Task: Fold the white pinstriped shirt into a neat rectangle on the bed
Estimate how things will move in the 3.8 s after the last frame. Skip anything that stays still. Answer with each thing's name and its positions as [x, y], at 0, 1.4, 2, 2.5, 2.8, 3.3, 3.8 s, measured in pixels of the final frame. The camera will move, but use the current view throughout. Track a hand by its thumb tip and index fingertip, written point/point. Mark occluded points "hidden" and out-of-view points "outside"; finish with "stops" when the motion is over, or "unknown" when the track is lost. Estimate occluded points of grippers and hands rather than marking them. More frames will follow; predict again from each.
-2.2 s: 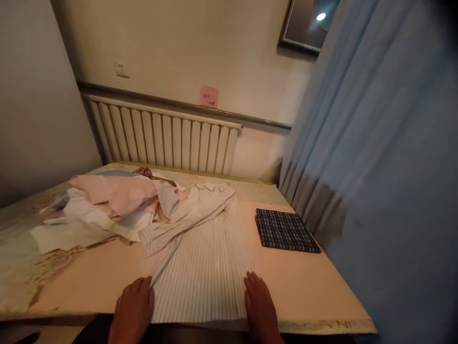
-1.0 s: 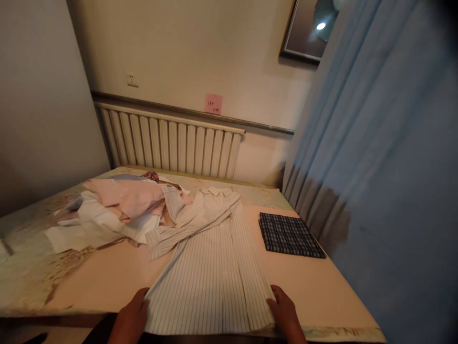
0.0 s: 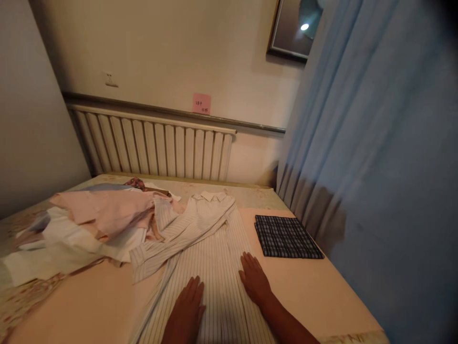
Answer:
white pinstriped shirt: [209, 262] [211, 236] [209, 244] [208, 244] [207, 245] [204, 233] [199, 231]
left hand: [198, 304]/[203, 286] [238, 256]/[240, 252] unknown
right hand: [242, 271]/[241, 258] [239, 206]/[238, 205] [230, 195]/[232, 194] unknown

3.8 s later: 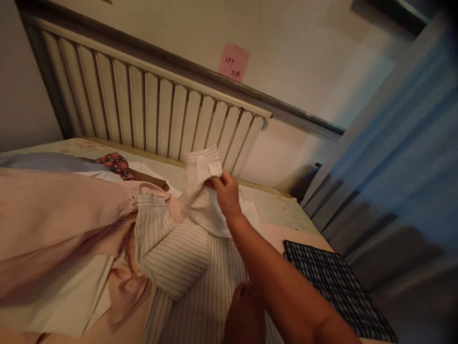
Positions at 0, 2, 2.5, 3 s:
white pinstriped shirt: [213, 277] [220, 287] [223, 284] [225, 282]
left hand: [261, 302]/[269, 293] [244, 274]/[245, 267] [230, 266]/[236, 263] [229, 274]/[223, 254]
right hand: [213, 177]/[210, 178] [301, 316]/[297, 310] unknown

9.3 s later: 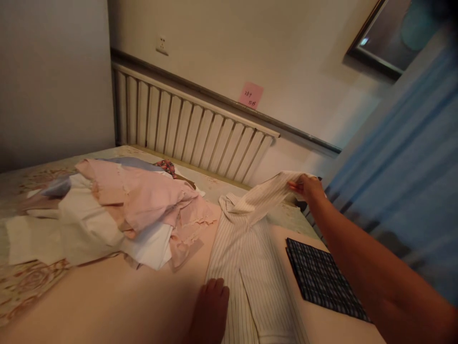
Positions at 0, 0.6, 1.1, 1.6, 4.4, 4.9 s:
left hand: [219, 302]/[228, 299] [235, 330]/[243, 332] [239, 341]/outside [251, 340]/[259, 343] unknown
right hand: [300, 176]/[301, 177] [285, 207]/[284, 208] [243, 246]/[244, 248] unknown

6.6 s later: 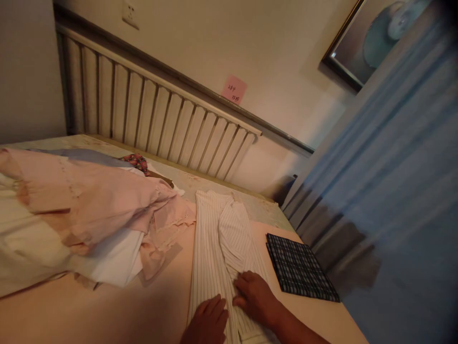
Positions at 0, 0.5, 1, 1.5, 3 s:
left hand: [217, 330]/[229, 314] [213, 334]/[230, 314] [216, 325]/[229, 316] [212, 314]/[219, 322] [216, 327]/[227, 305]
right hand: [238, 289]/[241, 289] [245, 266]/[242, 262] [251, 264]/[243, 262] [229, 275]/[227, 257] [223, 282]/[224, 263]

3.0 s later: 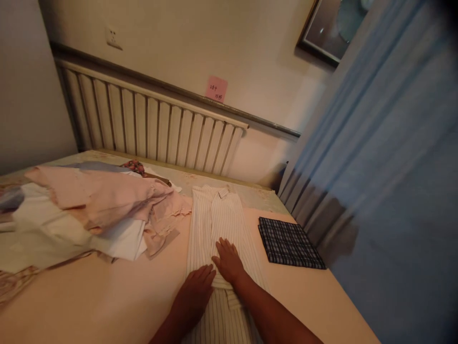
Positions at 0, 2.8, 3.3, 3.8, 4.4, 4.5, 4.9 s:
white pinstriped shirt: [219, 256] [219, 282] [224, 293] [231, 283] [221, 250] stops
left hand: [207, 288]/[217, 272] outside unknown
right hand: [214, 257]/[216, 243] outside/[276, 336] outside [301, 322]/[292, 314] [267, 264]/[266, 259] [272, 278]/[269, 273] [266, 291]/[263, 282]

